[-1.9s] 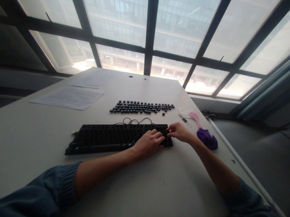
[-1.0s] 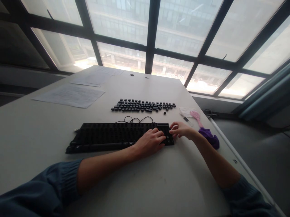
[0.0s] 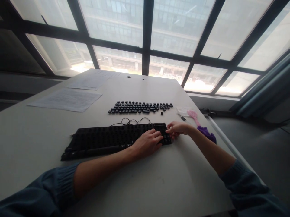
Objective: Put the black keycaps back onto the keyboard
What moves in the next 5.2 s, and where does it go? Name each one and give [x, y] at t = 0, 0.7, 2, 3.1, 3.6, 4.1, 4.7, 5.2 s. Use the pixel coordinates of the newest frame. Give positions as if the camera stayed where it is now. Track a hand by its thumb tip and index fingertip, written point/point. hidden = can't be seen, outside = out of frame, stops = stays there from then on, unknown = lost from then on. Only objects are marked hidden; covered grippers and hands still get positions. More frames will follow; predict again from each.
black keycap: [162, 113] [162, 113] [162, 113] [164, 114] [163, 114] [163, 114] [167, 115] [162, 123]
left hand: [161, 145]/[163, 140] [161, 145]/[163, 140] [161, 145]/[163, 140] [151, 126]/[154, 126] [154, 129]/[155, 130] [157, 135]/[158, 137] stops
right hand: [163, 133]/[169, 132] [164, 133]/[169, 132] [163, 112]/[161, 111] [165, 111]/[165, 110] [163, 112]/[163, 112] [162, 115]/[163, 113] [166, 115]/[166, 113] [162, 124]/[163, 124]

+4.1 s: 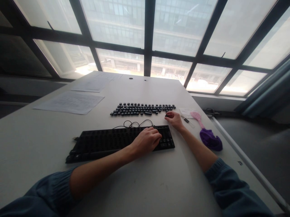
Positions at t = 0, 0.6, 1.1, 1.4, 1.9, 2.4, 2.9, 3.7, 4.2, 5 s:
black keycap: [166, 116] [170, 117] [165, 126] [164, 135] [163, 135] [164, 136] [165, 133] [163, 135] [170, 127] [164, 135]
right hand: [165, 117]/[166, 115] [169, 117]/[169, 115] [165, 127]/[165, 127] [164, 137]/[164, 137] [165, 138]/[163, 137] [165, 136]/[164, 138] [166, 134]/[166, 134] [164, 136]/[164, 138] [170, 128]/[169, 129] [166, 136]/[165, 137]

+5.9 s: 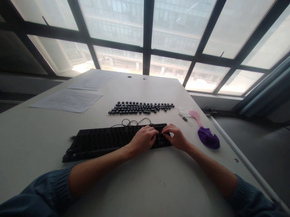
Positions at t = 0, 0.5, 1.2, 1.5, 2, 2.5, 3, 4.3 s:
black keycap: hidden hidden hidden hidden [165, 106] [166, 105] [158, 133] [158, 133]
right hand: [164, 134]/[163, 136] [164, 135]/[163, 138] [165, 134]/[165, 137] [170, 111]/[169, 110] [166, 107]/[164, 108] [166, 106]/[165, 106] [161, 134]/[160, 134] [160, 134]/[159, 137]

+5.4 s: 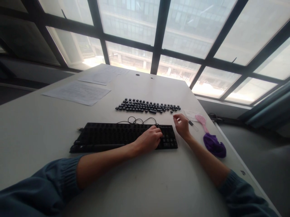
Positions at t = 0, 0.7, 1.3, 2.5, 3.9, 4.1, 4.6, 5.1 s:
black keycap: [172, 112] [171, 115] [170, 134] [170, 135] hidden hidden hidden hidden
black keycap: hidden hidden hidden hidden [164, 110] [164, 111] [166, 122] [163, 131]
left hand: [160, 137]/[161, 141] [159, 137]/[162, 139] [160, 138]/[165, 138] [161, 137]/[165, 137] [161, 138]/[164, 139] [161, 138]/[164, 139] [160, 131]/[164, 131] [159, 132]/[163, 133]
right hand: [175, 118]/[173, 118] [171, 115]/[171, 114] [171, 135]/[171, 137] [172, 137]/[173, 142] [164, 110]/[165, 111] [164, 110]/[165, 112] [167, 123]/[166, 122] [164, 132]/[163, 135]

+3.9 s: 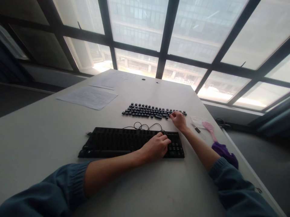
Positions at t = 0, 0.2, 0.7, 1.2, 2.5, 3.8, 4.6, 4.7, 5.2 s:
black keycap: [170, 116] [170, 116] [173, 128] [169, 138] [170, 138] hidden hidden hidden hidden
black keycap: hidden hidden hidden hidden hidden [182, 115] [177, 130] [174, 136] [173, 138]
left hand: [167, 146]/[170, 146] [167, 146]/[171, 146] [166, 138]/[170, 138] [165, 139]/[169, 140] [165, 141]/[171, 141] [165, 141]/[170, 141] [165, 141]/[169, 141] [166, 141]/[170, 140] [165, 141]/[173, 139]
right hand: [170, 115]/[171, 117] [170, 115]/[171, 117] [174, 129]/[172, 128] [171, 140]/[169, 142] [171, 139]/[168, 141] [181, 117]/[180, 115] [177, 131]/[177, 131] [175, 137]/[175, 138] [174, 140]/[173, 140]

